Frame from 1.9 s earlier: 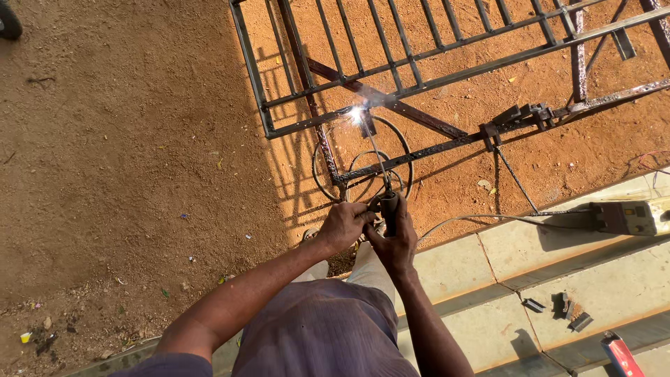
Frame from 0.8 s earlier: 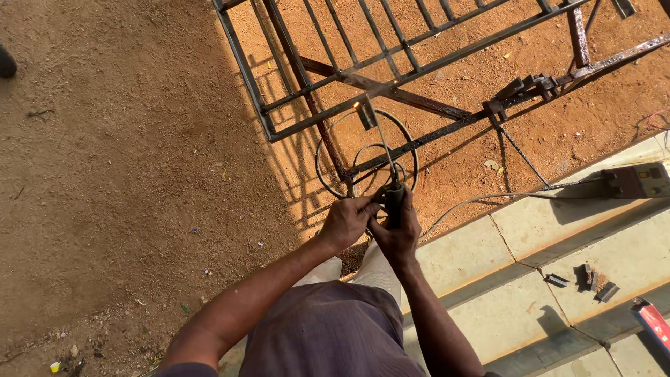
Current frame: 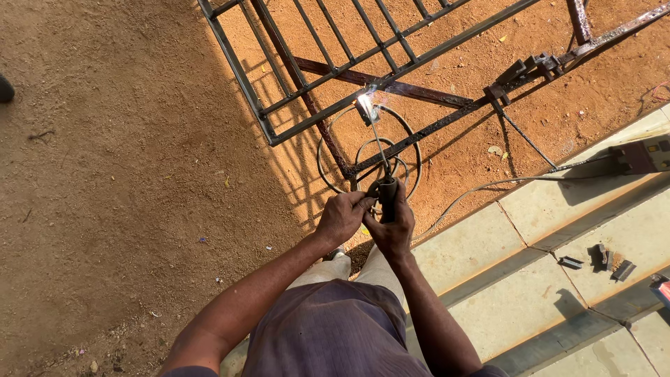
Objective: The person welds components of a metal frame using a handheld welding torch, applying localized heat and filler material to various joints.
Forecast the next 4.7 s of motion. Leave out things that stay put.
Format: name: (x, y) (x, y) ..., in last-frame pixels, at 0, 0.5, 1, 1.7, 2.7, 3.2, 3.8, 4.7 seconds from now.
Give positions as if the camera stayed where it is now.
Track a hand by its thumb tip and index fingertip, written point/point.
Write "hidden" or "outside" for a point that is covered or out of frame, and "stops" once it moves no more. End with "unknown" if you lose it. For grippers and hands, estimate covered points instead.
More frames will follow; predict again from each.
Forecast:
black welding electrode holder with rod and cable: (387, 197) (388, 196) (390, 198) (390, 198) (388, 196) (389, 195) (390, 198) (460, 175)
left hand: (371, 200)/(368, 208) (372, 199)/(370, 205) (374, 200)/(370, 207) (376, 200)/(370, 206) (374, 198)/(369, 206) (374, 196)/(370, 202) (375, 198)/(371, 203) (396, 213)/(393, 193)
right hand: (362, 205)/(388, 177) (363, 205)/(396, 175) (363, 206)/(394, 178) (366, 207)/(398, 179) (365, 203)/(400, 174) (366, 203)/(399, 174) (365, 206)/(398, 176) (435, 180)/(472, 159)

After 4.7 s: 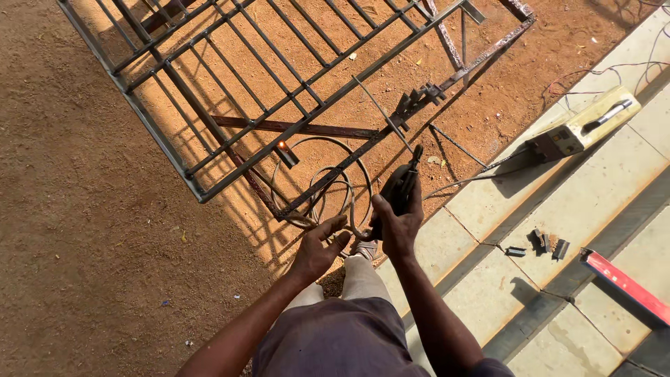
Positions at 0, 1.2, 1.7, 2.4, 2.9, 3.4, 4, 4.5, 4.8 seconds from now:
black welding electrode holder with rod and cable: (399, 188) (531, 93) (523, 87) (521, 92) (522, 92) (523, 91) (518, 93) (517, 97) (511, 103)
left hand: (350, 236)/(345, 217) (515, 108)/(507, 112) (509, 101)/(502, 108) (511, 100)/(501, 107) (512, 102)/(503, 109) (512, 104)/(497, 113) (505, 92)/(498, 107) (499, 97)/(497, 110) (494, 103)/(491, 117)
right hand: (377, 198)/(407, 170) (505, 97)/(533, 79) (500, 93)/(521, 78) (496, 99)/(523, 82) (501, 96)/(511, 86) (505, 94)/(515, 83) (497, 101)/(520, 81) (494, 104)/(527, 83) (488, 111)/(516, 92)

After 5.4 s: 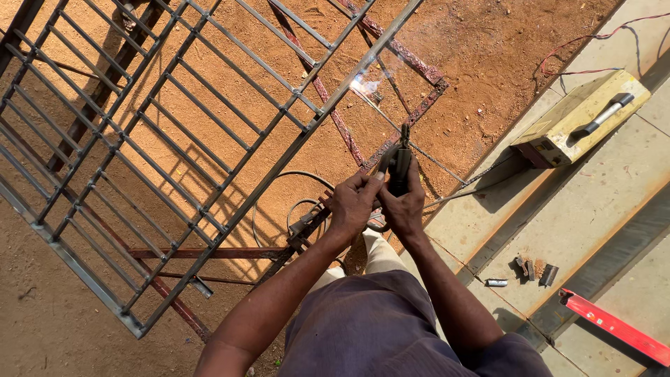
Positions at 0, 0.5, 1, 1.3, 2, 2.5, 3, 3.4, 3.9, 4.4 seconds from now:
right hand: (379, 179)/(402, 153) (379, 180)/(400, 153) (381, 182)/(401, 155) (386, 183)/(405, 153) (380, 181)/(405, 149) (381, 182)/(406, 148) (379, 181)/(401, 149) (379, 181)/(403, 148) (386, 181)/(420, 147) (383, 181)/(412, 145)

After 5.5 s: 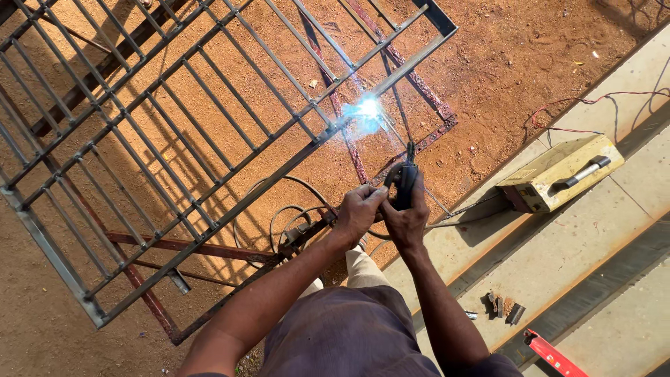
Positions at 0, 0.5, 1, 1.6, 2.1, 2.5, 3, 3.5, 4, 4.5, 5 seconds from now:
black welding electrode holder with rod and cable: (404, 182) (417, 180) (340, 186) (421, 62) (398, 75) (389, 72) (385, 67) stops
left hand: (384, 187)/(387, 200) (374, 201)/(376, 205) (325, 242)/(333, 226) (328, 130)/(339, 96) (351, 101)/(353, 91) (344, 96)/(345, 87) (340, 95)/(344, 83) (341, 96)/(342, 85) stops
right hand: (382, 193)/(418, 167) (392, 189)/(427, 167) (329, 177)/(337, 177) (474, 66)/(450, 12) (387, 58)/(392, 70) (376, 57)/(382, 70) (372, 55)/(377, 67) (370, 53)/(376, 66) stops

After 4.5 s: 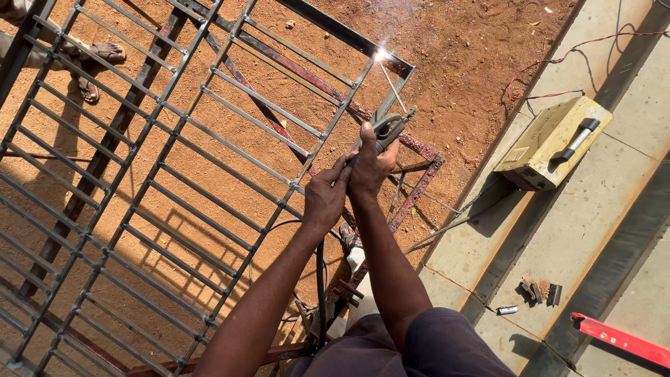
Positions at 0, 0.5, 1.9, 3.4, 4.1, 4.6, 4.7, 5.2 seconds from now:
black welding electrode holder with rod and cable: (385, 130) (384, 132) (284, 54) (256, 59) (257, 59) (257, 58) (257, 59) (260, 63)
left hand: (350, 170)/(347, 155) (349, 170)/(346, 156) outside (250, 85)/(243, 74) stops
right hand: (368, 127)/(376, 128) (367, 128)/(374, 129) outside (233, 56)/(261, 50) (234, 58)/(268, 52) (232, 57)/(262, 51) stops

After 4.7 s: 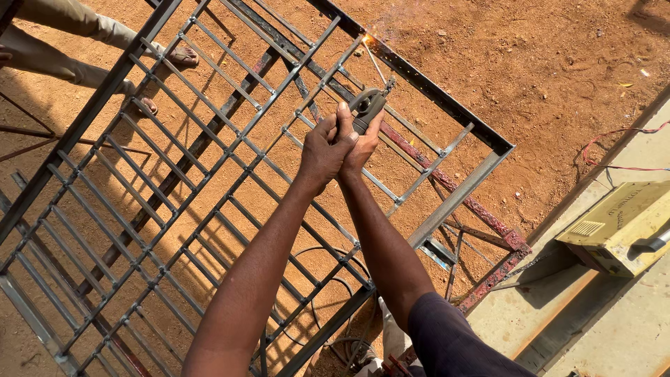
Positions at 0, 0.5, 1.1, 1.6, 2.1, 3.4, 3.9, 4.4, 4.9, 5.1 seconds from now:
black welding electrode holder with rod and cable: (367, 107) (370, 111) (370, 112) (362, 122) (265, 178) (256, 190) stops
left hand: (356, 134)/(351, 123) (358, 137)/(352, 122) (358, 138)/(354, 129) (358, 148)/(353, 137) (281, 208)/(280, 212) (267, 214)/(268, 218) stops
right hand: (345, 105)/(371, 97) (347, 109)/(370, 100) (347, 112)/(379, 102) (340, 121)/(372, 107) (274, 198)/(275, 161) (267, 208)/(261, 172) (269, 211)/(263, 172) (272, 209)/(263, 172) (275, 202)/(265, 170) (278, 196)/(269, 166)

